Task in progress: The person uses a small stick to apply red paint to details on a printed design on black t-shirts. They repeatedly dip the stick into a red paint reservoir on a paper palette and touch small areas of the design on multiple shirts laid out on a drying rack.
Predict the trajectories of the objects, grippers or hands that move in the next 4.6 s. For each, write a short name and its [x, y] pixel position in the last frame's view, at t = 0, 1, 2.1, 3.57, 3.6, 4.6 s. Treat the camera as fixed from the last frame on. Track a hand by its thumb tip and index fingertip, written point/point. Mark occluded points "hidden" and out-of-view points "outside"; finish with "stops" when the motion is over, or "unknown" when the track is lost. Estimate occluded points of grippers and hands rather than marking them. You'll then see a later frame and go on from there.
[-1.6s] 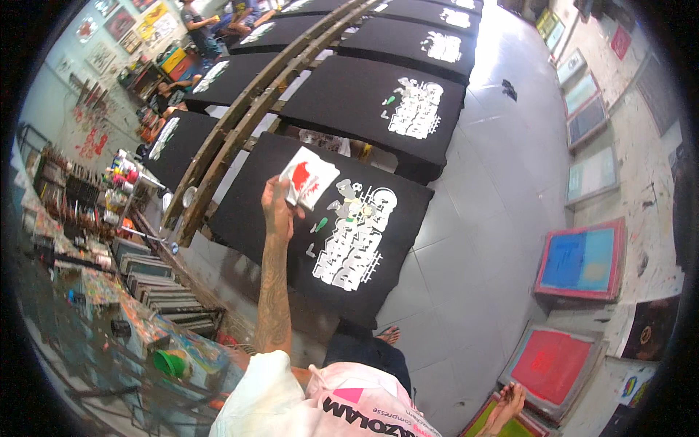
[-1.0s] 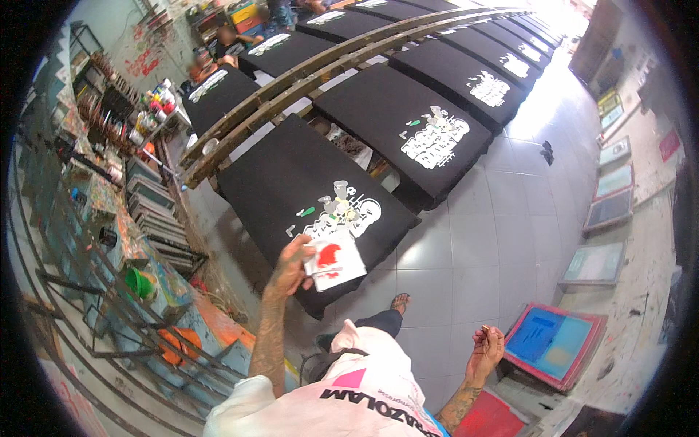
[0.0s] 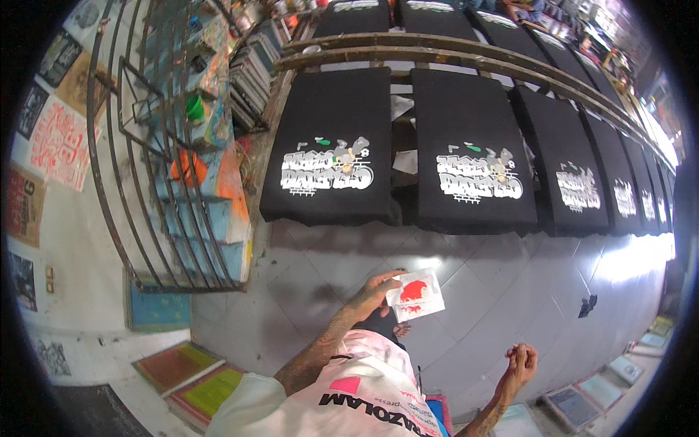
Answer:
white paper palette with red paint: [416, 295] [365, 280] [365, 275] [366, 270] [366, 270] [403, 246]
small wooden stick: [514, 349] [357, 160] [354, 165] [355, 166] [354, 165] hidden
left hand: [398, 283]/[406, 277] [348, 284]/[351, 281] [348, 278]/[350, 279] [348, 274]/[351, 275] [348, 274]/[351, 274] [392, 256]/[387, 251]
right hand: [522, 345]/[521, 345] [361, 162]/[357, 157] [358, 163]/[355, 160] [360, 163]/[356, 160] [359, 163]/[356, 160] [473, 149]/[473, 148]

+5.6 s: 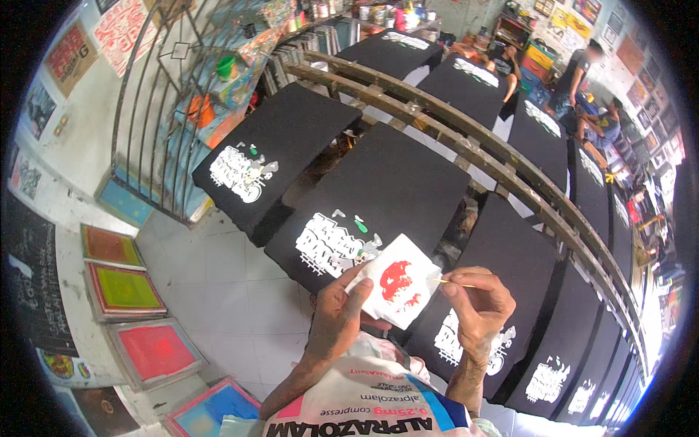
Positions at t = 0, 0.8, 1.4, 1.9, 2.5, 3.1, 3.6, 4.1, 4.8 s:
white paper palette with red paint: [398, 282] [388, 289] [390, 288] [394, 287] [426, 226] [246, 270] [240, 304] [237, 277] [243, 261]
small wooden stick: [450, 282] [409, 270] [423, 283] [474, 282] [537, 223] [391, 251] [393, 228] [410, 223] [384, 227]
left hand: [367, 281]/[372, 265] [360, 283]/[369, 271] [363, 284]/[369, 267] [372, 285]/[374, 269] [403, 228]/[405, 218] [233, 286]/[239, 280] [239, 318]/[242, 313] [241, 288]/[242, 281] [248, 268]/[247, 270]
right hand: [449, 287]/[456, 279] [417, 273]/[418, 265] [433, 289]/[435, 279] [479, 286]/[480, 281] [545, 235]/[541, 226] [401, 255]/[397, 246] [399, 230]/[395, 217] [417, 227]/[414, 214] [389, 226]/[385, 222]

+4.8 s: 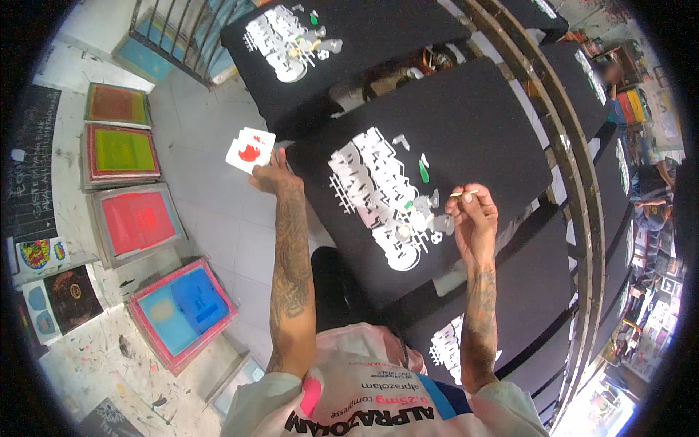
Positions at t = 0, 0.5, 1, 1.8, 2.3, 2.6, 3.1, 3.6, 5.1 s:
white paper palette with red paint: [251, 151] [242, 144] [244, 141] [228, 154] [209, 164] [193, 151] [189, 135] stops
small wooden stick: [462, 194] [421, 228] [420, 230] [511, 269] [517, 336] [479, 335] [423, 292] [427, 273] [205, 72]
left hand: [255, 163]/[254, 162] [248, 158]/[241, 158] [249, 156]/[250, 149] [230, 166]/[232, 158] [203, 177]/[210, 169] [189, 158]/[195, 153] [183, 143]/[190, 138] [181, 143]/[190, 140] [192, 152]/[200, 143]
right hand: [468, 197]/[466, 189] [425, 231]/[425, 225] [423, 235]/[426, 229] [514, 280]/[517, 272] [516, 346]/[520, 340] [480, 345]/[494, 335] [421, 299]/[434, 288] [427, 276]/[435, 271] [224, 80]/[233, 71]

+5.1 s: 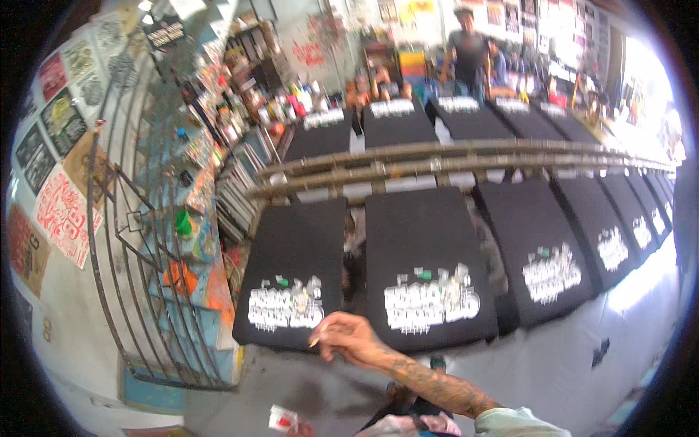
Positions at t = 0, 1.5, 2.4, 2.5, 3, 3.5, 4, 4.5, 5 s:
small wooden stick: [317, 338] [464, 295] stops
left hand: [296, 424]/[293, 415] [317, 421]/[326, 416] [324, 420]/[331, 420] [325, 420]/[332, 420] [327, 419]/[333, 420] [325, 421]/[333, 417] stops
right hand: [333, 331]/[330, 325] [465, 296]/[466, 291] stops

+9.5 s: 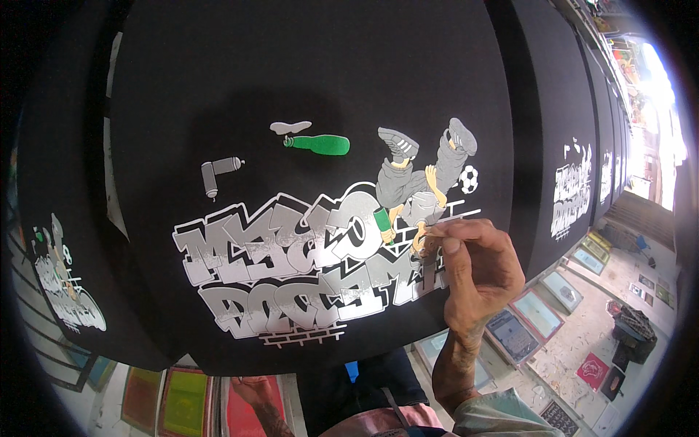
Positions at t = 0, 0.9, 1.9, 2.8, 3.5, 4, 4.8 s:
white paper palette with red paint: hidden hidden outside outside outside outside [252, 427]
small wooden stick: [440, 236] [445, 232] outside outside outside outside [467, 228]
left hand: [230, 370]/[234, 369] [233, 367]/[239, 369] outside outside outside outside/[212, 432] outside/[230, 420]
right hand: [452, 239]/[455, 226] [457, 236]/[460, 224] outside outside outside outside [463, 235]/[471, 216]

